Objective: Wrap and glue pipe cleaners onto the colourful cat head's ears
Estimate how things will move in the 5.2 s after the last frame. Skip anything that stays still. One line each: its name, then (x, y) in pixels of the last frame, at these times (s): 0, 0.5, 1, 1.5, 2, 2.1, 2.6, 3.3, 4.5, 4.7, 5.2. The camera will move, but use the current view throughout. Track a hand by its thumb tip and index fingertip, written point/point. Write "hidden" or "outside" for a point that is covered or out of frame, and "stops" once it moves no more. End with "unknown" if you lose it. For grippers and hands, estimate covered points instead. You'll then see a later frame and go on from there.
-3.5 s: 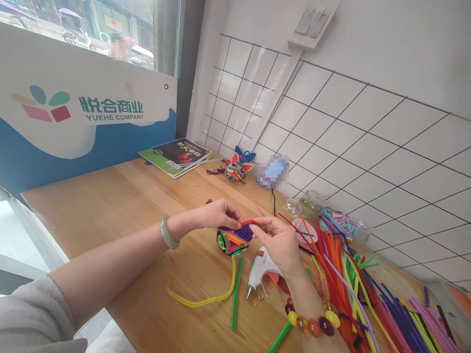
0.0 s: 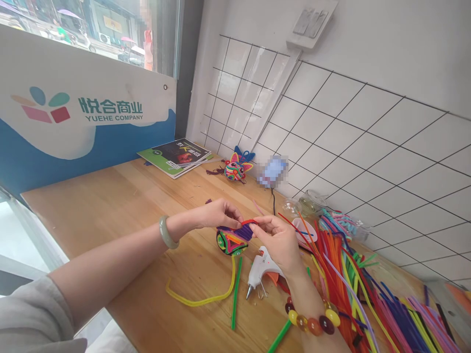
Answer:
colourful pipe-cleaner cat head with purple ears: (233, 237) (232, 238) (233, 235) (237, 228) stops
left hand: (242, 227)/(243, 227) (243, 228)/(243, 220) (245, 210)/(248, 211) (240, 220)/(242, 196) (241, 229)/(238, 196) (243, 229)/(240, 198) (246, 229)/(244, 207) (247, 229)/(243, 209) (243, 213)/(234, 197) (225, 180)/(221, 180) (234, 182)/(232, 186)
right hand: (252, 226)/(252, 222) (252, 225)/(252, 222) (252, 225)/(253, 222) (259, 218)/(262, 217) (262, 217)/(265, 216) (263, 217)/(266, 216) (264, 216)/(266, 214) (263, 216)/(265, 215) (264, 215)/(262, 214) stops

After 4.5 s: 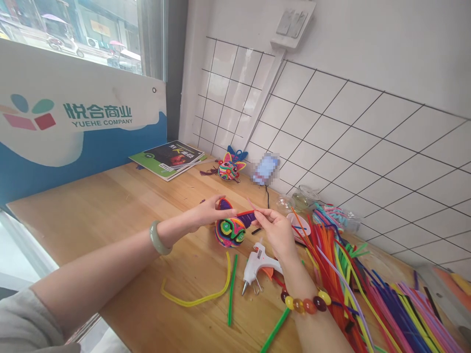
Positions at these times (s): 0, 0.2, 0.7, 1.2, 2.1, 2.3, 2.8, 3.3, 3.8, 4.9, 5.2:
left hand: (235, 211)/(228, 196) (217, 180)/(214, 179) (225, 181)/(224, 185) (256, 217)/(255, 214) (252, 216)/(248, 216) (252, 215)/(252, 216) (252, 212)/(252, 216) (252, 214)/(251, 218) (251, 213)/(251, 217) (244, 202)/(241, 204) (244, 204)/(242, 205)
right hand: (256, 212)/(255, 211) (256, 212)/(254, 212) (255, 212)/(254, 212) (256, 212)/(253, 211) (257, 211)/(253, 212) (257, 211)/(252, 212) (260, 209)/(253, 211) (258, 211)/(253, 214) (260, 214)/(252, 213) (272, 276)/(273, 271) (270, 266)/(270, 263)

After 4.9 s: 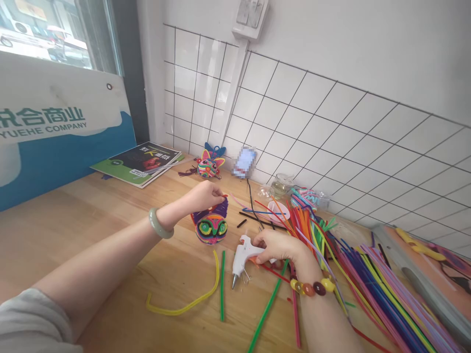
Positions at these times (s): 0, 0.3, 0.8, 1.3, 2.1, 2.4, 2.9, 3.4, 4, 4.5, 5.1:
white hot glue gun: (244, 254) (244, 247) (263, 200) stops
right hand: (258, 265)/(259, 259) (255, 256)/(255, 253) (265, 208)/(265, 213) (257, 209)/(256, 209) stops

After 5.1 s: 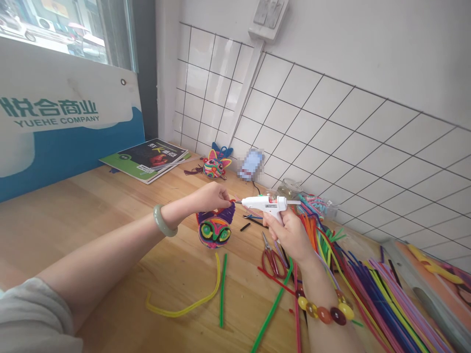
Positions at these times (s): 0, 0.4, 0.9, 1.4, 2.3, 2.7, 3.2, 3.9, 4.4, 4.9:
white hot glue gun: (268, 206) (273, 211) (247, 255) (243, 256) stops
right hand: (266, 214)/(265, 212) (280, 216)/(274, 225) (250, 240)/(253, 245) (243, 220)/(239, 204) (242, 219)/(238, 210) stops

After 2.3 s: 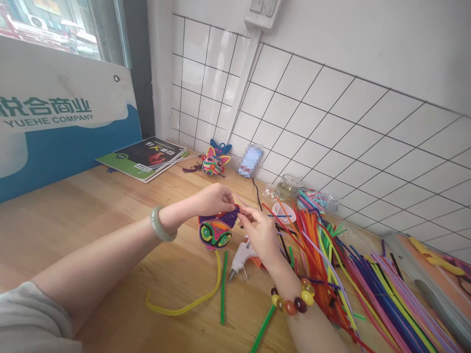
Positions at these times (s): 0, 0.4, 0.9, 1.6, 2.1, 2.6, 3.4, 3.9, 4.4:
left hand: (235, 209)/(232, 209) (234, 209)/(232, 208) (234, 208)/(232, 209) (235, 201)/(232, 208) (235, 205)/(231, 209) (235, 205)/(231, 209) (225, 181)/(217, 196) (227, 189)/(218, 201) (225, 205)/(212, 207)

